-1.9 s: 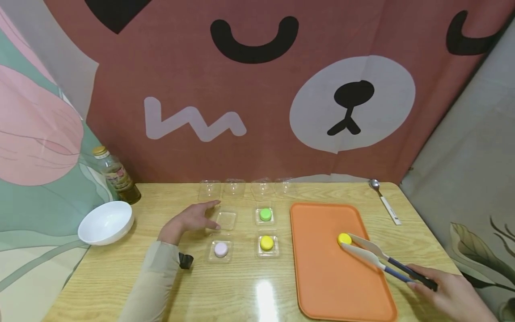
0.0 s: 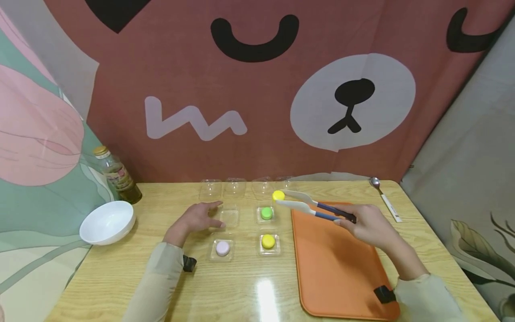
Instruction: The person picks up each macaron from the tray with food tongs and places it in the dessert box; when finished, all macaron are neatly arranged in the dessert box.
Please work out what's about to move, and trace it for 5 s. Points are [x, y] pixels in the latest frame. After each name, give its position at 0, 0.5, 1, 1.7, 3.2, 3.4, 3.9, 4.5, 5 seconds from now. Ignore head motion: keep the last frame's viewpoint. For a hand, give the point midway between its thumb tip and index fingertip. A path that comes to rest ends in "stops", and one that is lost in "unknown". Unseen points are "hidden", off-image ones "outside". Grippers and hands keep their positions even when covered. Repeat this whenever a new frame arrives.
blue-handled food tongs: [325, 212] [294, 210] [279, 213] [270, 214] [273, 213] [276, 210] [304, 206] [342, 210] [384, 219]
yellow macaron: [278, 196] [248, 200] [235, 206] [228, 211] [229, 216] stops
right hand: [334, 215] [302, 213] [286, 213] [275, 214] [279, 213] [283, 211] [312, 209] [350, 212] [393, 222]

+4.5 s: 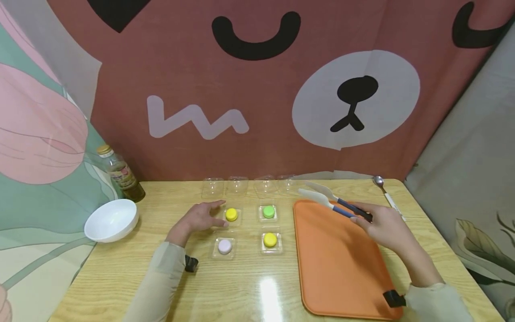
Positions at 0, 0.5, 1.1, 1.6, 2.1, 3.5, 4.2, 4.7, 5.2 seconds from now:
blue-handled food tongs: [344, 209] [386, 218] [422, 234] [417, 243] [414, 247] stops
right hand: [352, 211] [396, 221] [435, 239] [431, 248] [427, 253] [427, 241] [360, 193] [322, 179] [312, 181]

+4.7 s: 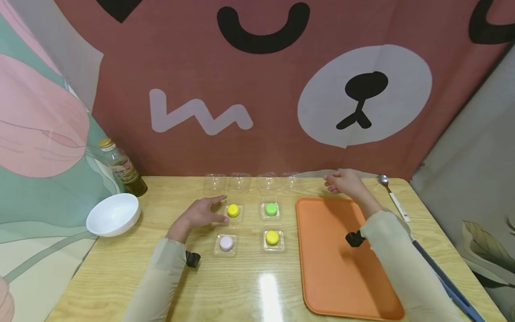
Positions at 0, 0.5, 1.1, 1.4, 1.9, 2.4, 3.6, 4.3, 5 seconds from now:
clear plastic dessert box lid: [291, 181] [291, 181] [291, 181] [291, 181] [291, 181] [294, 181] [279, 179] [267, 188] [257, 183]
right hand: [326, 177] [315, 179] [307, 184] [306, 184] [304, 185] [305, 183] [292, 180] [282, 184] [270, 181]

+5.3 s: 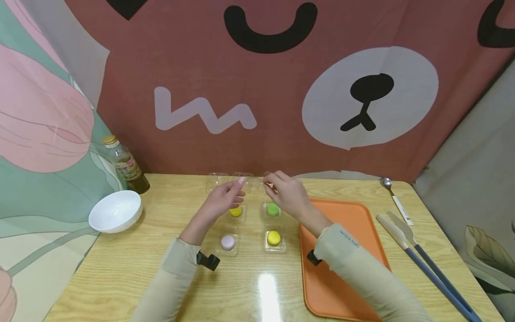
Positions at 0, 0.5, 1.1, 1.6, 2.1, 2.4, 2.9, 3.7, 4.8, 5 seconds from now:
clear plastic dessert box lid: [254, 185] [253, 188] [243, 189] [239, 194] [236, 204] [235, 206] stops
left hand: [245, 181] [248, 185] [238, 185] [235, 190] [232, 200] [231, 202] [232, 205] stops
right hand: [266, 184] [264, 187] [252, 190] [247, 194] [244, 202] [242, 204] [242, 207] [242, 210] [256, 201] [269, 199]

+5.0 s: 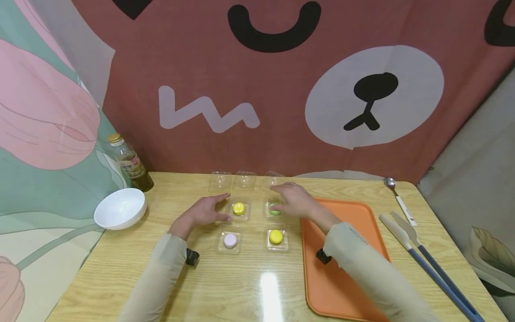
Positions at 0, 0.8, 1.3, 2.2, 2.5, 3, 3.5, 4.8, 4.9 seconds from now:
clear plastic dessert box lid: [220, 180] [220, 180] [220, 180] [221, 180] [221, 182] [219, 180] [247, 176] [279, 184] [278, 183]
left hand: [233, 206] [204, 186] [207, 185] [213, 185] [212, 185] [208, 182] [235, 178] [270, 187] [271, 184]
right hand: [271, 198] [281, 206] [281, 207] unknown

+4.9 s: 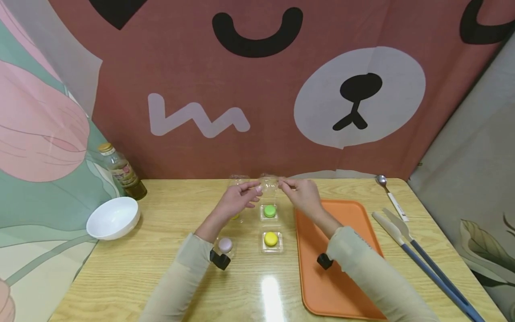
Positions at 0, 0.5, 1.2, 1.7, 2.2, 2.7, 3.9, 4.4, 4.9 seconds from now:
clear plastic dessert box lid: [270, 185] [270, 185] [270, 187] [270, 192] [271, 195] [272, 198] [270, 207] stops
left hand: [264, 186] [264, 184] [267, 188] [266, 190] [268, 192] [268, 198] [265, 205] stops
right hand: [280, 183] [280, 183] [279, 189] [277, 193] [279, 194] [281, 196] [279, 204] stops

